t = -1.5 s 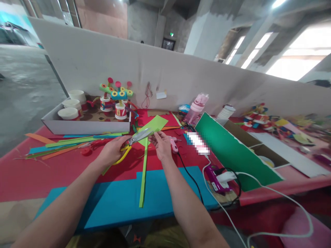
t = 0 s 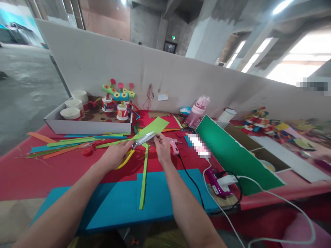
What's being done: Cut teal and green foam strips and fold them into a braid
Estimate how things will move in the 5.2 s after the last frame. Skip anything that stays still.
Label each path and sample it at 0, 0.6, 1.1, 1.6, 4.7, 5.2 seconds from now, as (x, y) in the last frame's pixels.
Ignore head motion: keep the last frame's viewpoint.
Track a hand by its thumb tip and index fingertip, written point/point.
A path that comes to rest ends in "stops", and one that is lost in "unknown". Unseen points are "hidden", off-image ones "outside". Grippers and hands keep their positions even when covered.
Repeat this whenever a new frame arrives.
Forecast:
yellow-handled scissors: (132, 147) (132, 147) (133, 147) (133, 147) (111, 154) (102, 161)
long green foam strip: (144, 175) (144, 175) (144, 175) (144, 175) (144, 171) (142, 168)

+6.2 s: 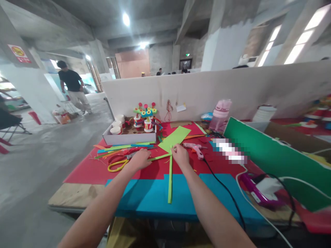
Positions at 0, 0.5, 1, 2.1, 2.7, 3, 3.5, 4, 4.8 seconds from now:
long green foam strip: (171, 176) (171, 177) (178, 173) (174, 168) (175, 176) (174, 180) (174, 182) (178, 176) (182, 176)
green foam strip: (157, 158) (154, 143) (142, 143) (155, 154) (151, 143) (157, 144) (155, 148) (145, 144) (137, 149)
left hand: (149, 160)/(149, 157) (154, 150)/(153, 152) (147, 142)/(153, 144) (163, 159)/(161, 161) (161, 145)/(162, 145) (165, 152)/(163, 156) (164, 151)/(164, 154) (159, 148)/(160, 150) (142, 146)/(143, 143)
right hand: (173, 148)/(173, 149) (169, 150)/(173, 151) (169, 146)/(171, 147) (169, 142)/(172, 145) (162, 149)/(164, 151) (156, 156)/(160, 158) (157, 155)/(158, 157) (162, 147)/(158, 151) (164, 146)/(165, 148)

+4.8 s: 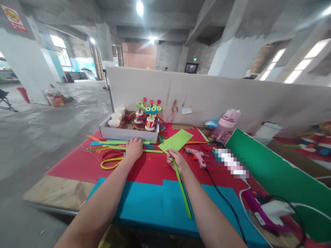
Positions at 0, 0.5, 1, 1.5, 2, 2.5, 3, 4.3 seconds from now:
green foam strip: (144, 150) (145, 142) stops
teal foam strip: (116, 144) (116, 144) (116, 144) (116, 144) (122, 140) (130, 139) hidden (183, 169)
left hand: (142, 144)/(144, 141) (140, 144)/(141, 141) (145, 147)/(146, 144) (146, 146)/(147, 148) (126, 139)/(126, 142) (125, 140)/(124, 143) unknown
right hand: (168, 148)/(168, 151) (170, 148)/(169, 150) (168, 149)/(167, 151) (167, 150)/(167, 152) (167, 149)/(167, 151) (168, 148)/(167, 150) (168, 148)/(167, 150) (206, 181)/(203, 180)

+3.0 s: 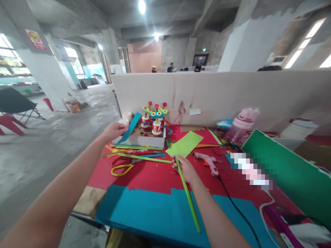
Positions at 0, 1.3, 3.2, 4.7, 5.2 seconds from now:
long green foam strip: (186, 189) (190, 190) (174, 195) (176, 180) (180, 194)
teal foam strip: hidden (186, 179) (177, 174) (174, 185) (172, 180)
right hand: (175, 155)/(174, 157) (216, 196)/(213, 193) (176, 154)/(171, 156) (170, 158)/(166, 159) (169, 158)/(168, 161)

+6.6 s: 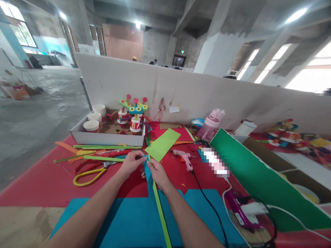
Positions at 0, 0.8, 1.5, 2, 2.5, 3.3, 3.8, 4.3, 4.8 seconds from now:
long green foam strip: (158, 200) (151, 165) (151, 164) (163, 169) stops
teal foam strip: (149, 183) (151, 168) (141, 170) (139, 151) (153, 172) (150, 167) (152, 182) (145, 161) (147, 161)
left hand: (149, 158)/(145, 160) (127, 142)/(125, 143) (125, 142)/(123, 140) (136, 148)/(137, 146) (138, 158)/(141, 155) (141, 159)/(138, 158) (139, 154)/(140, 156) (136, 149)/(133, 151) (136, 149)/(134, 152)
right hand: (146, 160)/(144, 163) (164, 176)/(162, 178) (174, 179)/(173, 184) (140, 153)/(141, 151) (140, 155)/(142, 160) (141, 162)/(140, 167) (143, 159)/(140, 164) (147, 167)/(149, 165) (150, 165)/(151, 167)

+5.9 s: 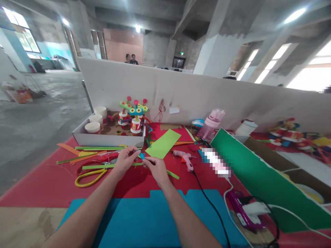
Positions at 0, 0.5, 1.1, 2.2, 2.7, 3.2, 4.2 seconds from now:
teal foam strip: (142, 156) (142, 155) (133, 163) (135, 155) (141, 155) (143, 157) (141, 156)
left hand: (141, 151)/(139, 155) (144, 155)/(144, 154) (134, 160)/(132, 162) (133, 148)/(130, 153) (142, 152)/(138, 157) (146, 158)/(145, 161) (143, 155)/(141, 159)
right hand: (144, 159)/(142, 159) (145, 159)/(142, 161) (132, 169)/(129, 173) (138, 164)/(136, 165) (141, 162)/(139, 161) (143, 160)/(141, 162) (143, 161)/(141, 164)

